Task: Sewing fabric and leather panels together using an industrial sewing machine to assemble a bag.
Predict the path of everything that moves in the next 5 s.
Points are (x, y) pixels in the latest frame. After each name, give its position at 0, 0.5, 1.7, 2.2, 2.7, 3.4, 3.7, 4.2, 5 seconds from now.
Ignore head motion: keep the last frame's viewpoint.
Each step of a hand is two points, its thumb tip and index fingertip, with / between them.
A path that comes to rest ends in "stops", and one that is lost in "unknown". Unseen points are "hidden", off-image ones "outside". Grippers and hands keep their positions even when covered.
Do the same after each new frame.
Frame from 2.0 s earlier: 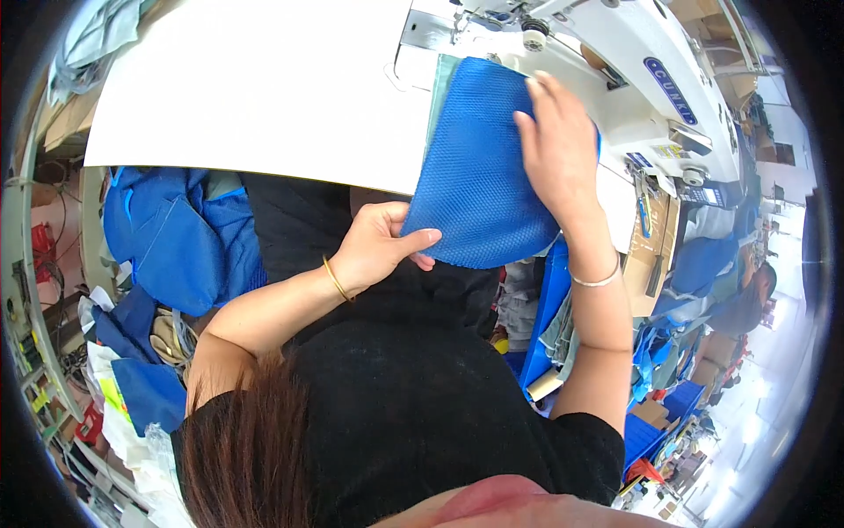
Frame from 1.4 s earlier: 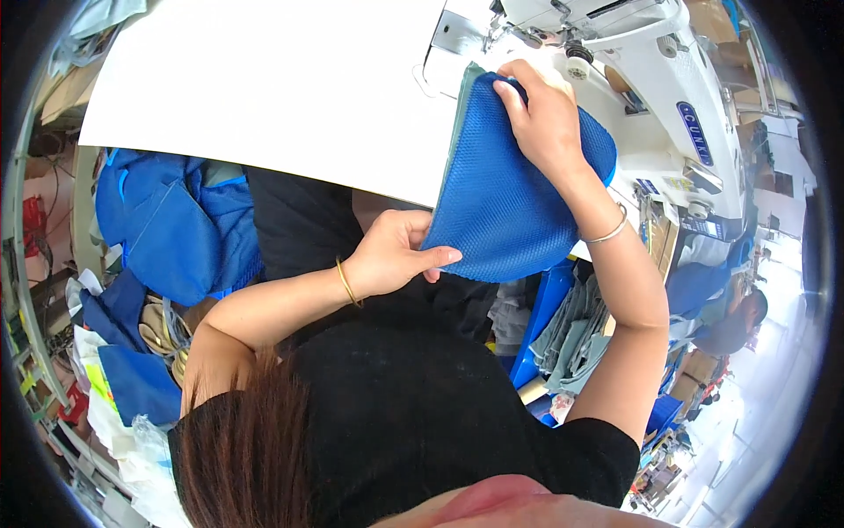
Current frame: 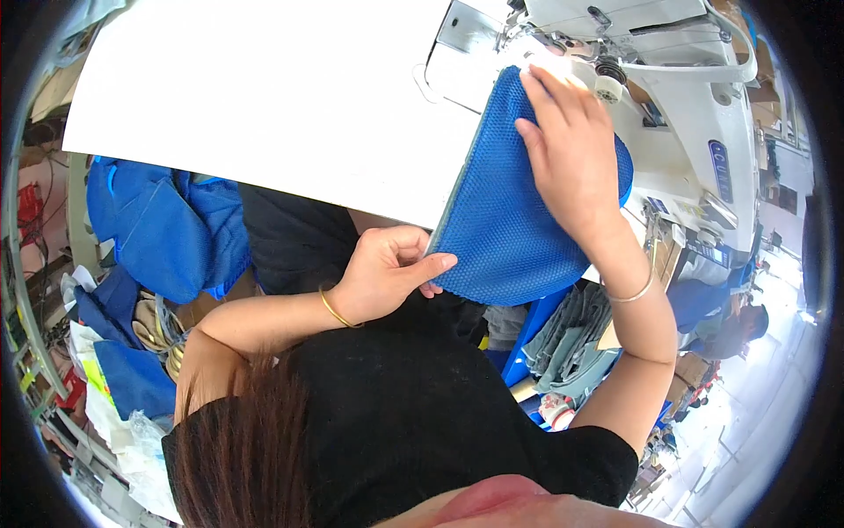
green leather panel with grey fleece back: hidden hidden hidden hidden hidden hidden (267, 82) (289, 127) (287, 113)
left hand: (452, 260)/(440, 271) (450, 285)/(447, 278) (432, 257)/(427, 279) outside unknown
right hand: (524, 120)/(532, 76) (516, 126)/(518, 81) (513, 119)/(509, 80) (517, 136)/(514, 96) (515, 129)/(510, 87) (506, 124)/(504, 83) (503, 118)/(504, 79) (494, 121)/(498, 80) (505, 115)/(506, 80)

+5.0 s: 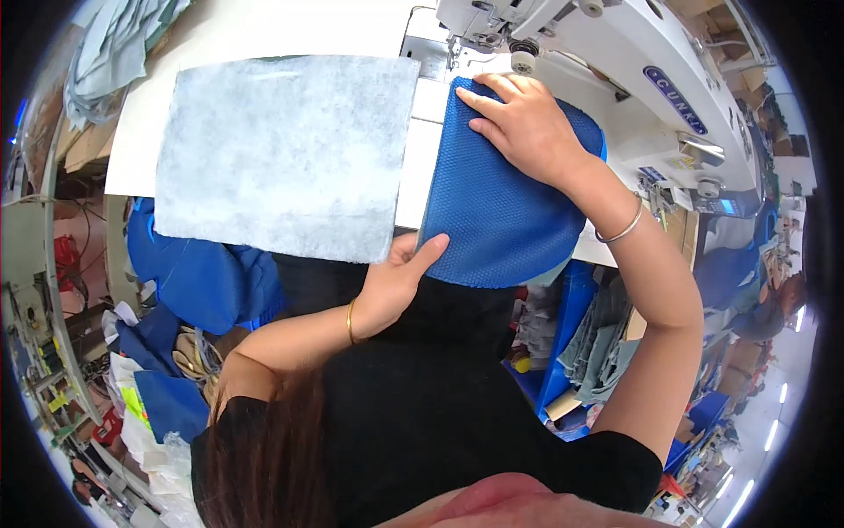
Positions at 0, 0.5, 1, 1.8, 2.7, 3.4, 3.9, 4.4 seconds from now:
blue mesh panel with green backing: (504, 191) (502, 182) (502, 185) (501, 178) (505, 177) (507, 176) (493, 174) (529, 190)
left hand: (439, 230)/(455, 245) (449, 241)/(459, 265) (455, 249)/(465, 270) (449, 246)/(453, 275) (441, 232)/(453, 261) (448, 236)/(447, 248) (420, 229)/(428, 246) (365, 299)/(381, 230)
right hand: (473, 122)/(465, 91) (492, 81)/(505, 89) (501, 90)/(509, 94) (483, 86)/(495, 88) (471, 74)/(494, 83) (468, 75)/(498, 81) (449, 75)/(468, 71) (543, 161)/(550, 117)

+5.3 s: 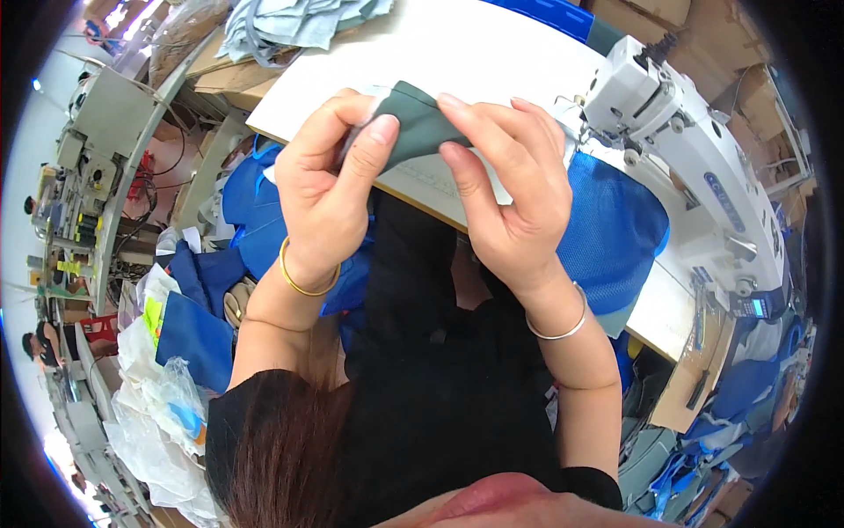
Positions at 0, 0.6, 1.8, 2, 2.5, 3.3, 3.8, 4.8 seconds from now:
green leather panel with grey fleece back: (411, 125) (420, 128) (375, 129) (377, 127) (393, 115) (418, 116) (454, 169) (443, 177)
left hand: (391, 124)/(394, 115) (406, 127)/(403, 106) (233, 56)/(239, 61) (156, 63)/(173, 56) (150, 58)/(172, 54) (479, 6)/(487, 0) (566, 150)/(562, 148) (558, 178)/(566, 159)
right hand: (446, 151)/(445, 104) (425, 156)/(430, 111) (464, 176)/(501, 101) (517, 188)/(546, 120) (554, 185)/(573, 141) (465, 226)/(460, 229) (503, 267)/(493, 278) (576, 237)/(581, 243)

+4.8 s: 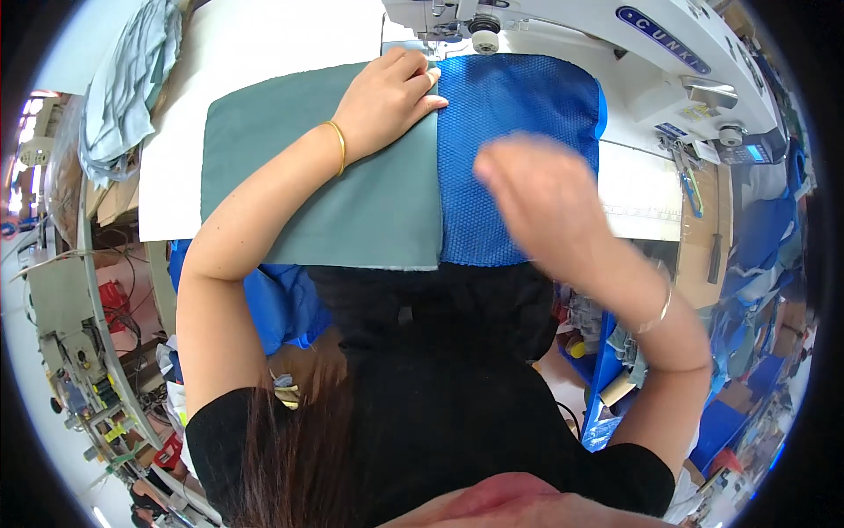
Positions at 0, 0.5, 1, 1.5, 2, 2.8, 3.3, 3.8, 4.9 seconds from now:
blue mesh panel with green backing: (514, 132) (524, 167) (526, 166) (521, 168) (519, 178) (526, 175) (529, 166) (528, 162) (526, 152)
green leather panel with grey fleece back: (323, 172) (330, 173) (332, 175) (332, 175) (333, 190) (338, 185) (339, 181) stops
left hand: (438, 104)/(435, 78) (446, 112)/(436, 91) (445, 116)/(439, 90) (444, 114)/(441, 86) (445, 149)/(445, 102) (454, 138)/(447, 95) (453, 132)/(445, 95) (452, 130)/(444, 94) (448, 117)/(442, 80)
right hand: (476, 178)/(487, 178) (480, 65)/(506, 61) (476, 75)/(500, 72) (476, 75)/(464, 72) (477, 92)/(465, 87) (477, 90)/(463, 81) (480, 85)/(457, 77) (485, 82)/(457, 75) (480, 135)/(467, 94)

